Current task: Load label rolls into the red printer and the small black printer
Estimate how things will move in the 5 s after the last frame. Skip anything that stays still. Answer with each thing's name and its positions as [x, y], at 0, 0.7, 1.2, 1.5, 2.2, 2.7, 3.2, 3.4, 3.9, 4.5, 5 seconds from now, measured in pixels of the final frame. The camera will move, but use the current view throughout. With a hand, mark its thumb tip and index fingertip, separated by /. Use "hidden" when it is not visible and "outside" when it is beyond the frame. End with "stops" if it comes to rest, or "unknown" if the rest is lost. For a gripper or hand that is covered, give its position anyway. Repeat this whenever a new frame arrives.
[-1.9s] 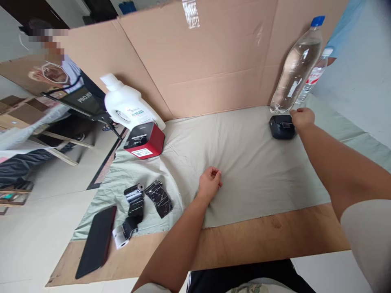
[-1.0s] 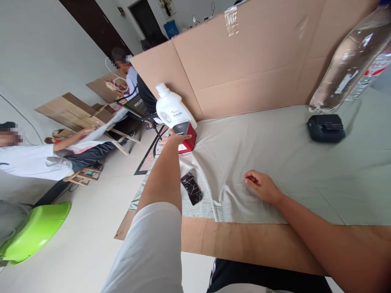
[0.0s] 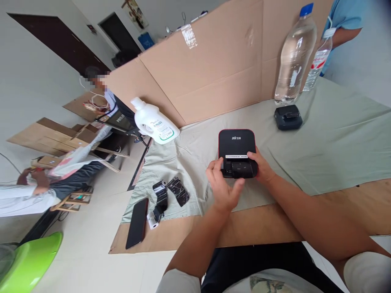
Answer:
red and black label printer: [237, 153] [231, 158] [229, 157] [229, 161] [232, 160] stops
black marbled label roll: [178, 190] [178, 190] [178, 190] [178, 190] [178, 190] [178, 190] [178, 190] [181, 192] [229, 165] [230, 160] hidden
glossy black label roll: hidden hidden hidden [226, 157] [204, 168] [188, 176] [164, 200] stops
left hand: [240, 176]/[221, 158] [218, 167]/[216, 154] [217, 168]/[212, 158] [217, 166]/[214, 159] [230, 157]/[232, 154] [181, 172]/[184, 163] [171, 185]/[168, 181] [182, 183]/[182, 176] [229, 161]/[230, 153] [220, 139]/[217, 130] [220, 173]/[221, 161]
right hand: [245, 152]/[244, 136] [242, 152]/[240, 143] [227, 173]/[233, 170] [234, 171]/[236, 159] [250, 148]/[246, 150] [247, 147]/[245, 152] [246, 148]/[245, 152] [246, 148]/[245, 152] [246, 148]/[244, 152] [245, 148]/[244, 152] [252, 148]/[246, 146]

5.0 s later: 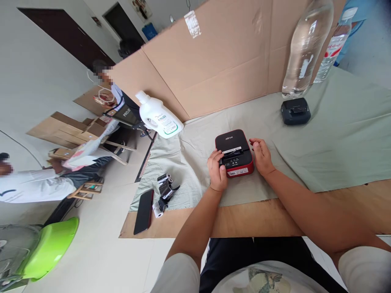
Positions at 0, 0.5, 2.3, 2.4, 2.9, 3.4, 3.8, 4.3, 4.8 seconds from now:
red and black label printer: [235, 153] [234, 152] [173, 138] stops
small black printer: [296, 112] [296, 112] [296, 112] [296, 112] [296, 112] [289, 110] [232, 141] [230, 162] [231, 161]
right hand: [256, 143]/[250, 141] [243, 155]/[238, 151] [235, 163]/[232, 161] [234, 163]/[232, 161] [253, 167]/[251, 166] [278, 120]/[296, 104] [234, 154]/[238, 132] [233, 157]/[238, 143] [229, 167]/[237, 143]

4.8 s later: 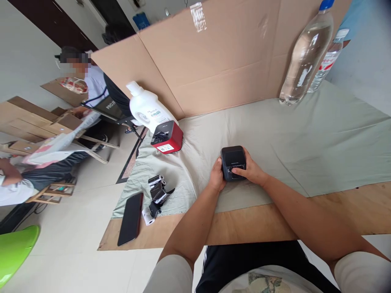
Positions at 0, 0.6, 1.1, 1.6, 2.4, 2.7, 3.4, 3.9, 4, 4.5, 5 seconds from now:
small black printer: [233, 164] [236, 165] [240, 174] [241, 175] [241, 174] [240, 174] [239, 173] [239, 174] stops
dark patterned label roll: hidden [238, 175] [238, 175] [243, 180] [237, 184] [197, 203] [182, 206] stops
white label roll with black end: [149, 214] [149, 214] [149, 214] [149, 214] [149, 214] [149, 214] [150, 212] [215, 173] [218, 170] [239, 164] [240, 165]
left hand: [221, 156]/[228, 155] [223, 157]/[228, 155] [226, 160]/[226, 162] [240, 169]/[242, 166] [244, 174]/[244, 166] [201, 186]/[199, 183] [157, 214]/[151, 201] [208, 162]/[222, 167] [210, 158]/[224, 164] [242, 160]/[240, 163] [240, 159]/[243, 158]
right hand: [231, 170]/[238, 145] [242, 154]/[241, 148] [242, 152]/[245, 160] [243, 154]/[243, 158] [242, 153]/[244, 158] [242, 153]/[244, 158] [242, 153]/[243, 157] [243, 154]/[243, 153] [244, 153]/[243, 151] [250, 147]/[249, 150] [250, 148]/[249, 150]

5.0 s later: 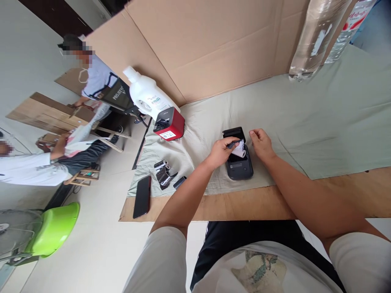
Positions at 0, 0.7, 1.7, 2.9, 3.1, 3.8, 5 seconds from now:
left hand: [238, 143]/[241, 142] [232, 142]/[235, 140] [232, 150]/[236, 147] [238, 155]/[242, 152] [240, 155]/[243, 155] [240, 173]/[242, 168] [231, 159]/[224, 148]
right hand: [250, 131]/[249, 134] [249, 131]/[248, 134] [247, 131]/[248, 134] [247, 131]/[248, 134] [247, 131]/[248, 134] [235, 146]/[239, 144] [233, 158]/[236, 146]

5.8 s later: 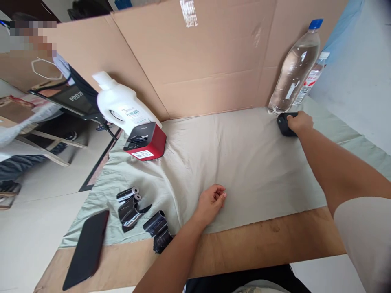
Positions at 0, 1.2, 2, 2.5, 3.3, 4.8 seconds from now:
red and black label printer: [145, 142] [157, 143] [231, 174] [228, 173] [224, 176] [228, 176]
left hand: [226, 194]/[225, 192] [163, 143]/[130, 134] [242, 196]/[211, 178] [223, 193]/[204, 174] [210, 182]/[199, 166] [203, 175]/[202, 172]

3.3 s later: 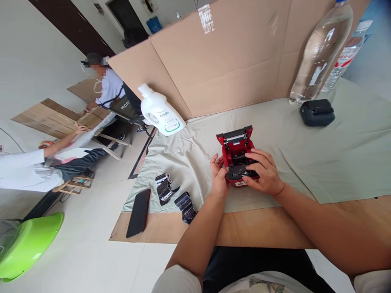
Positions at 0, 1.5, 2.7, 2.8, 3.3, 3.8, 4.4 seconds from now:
black marbled label roll: [239, 160] [239, 160] [235, 147] [236, 147] [242, 154] [237, 149] [166, 156]
left hand: [226, 169]/[217, 155] [220, 161]/[219, 159] [233, 148]/[229, 145] [232, 149]/[230, 147] [241, 156]/[238, 154] [240, 150]/[236, 150] [175, 156]/[171, 155]
right hand: [242, 177]/[246, 172] [257, 149]/[258, 150] [256, 156]/[254, 156] stops

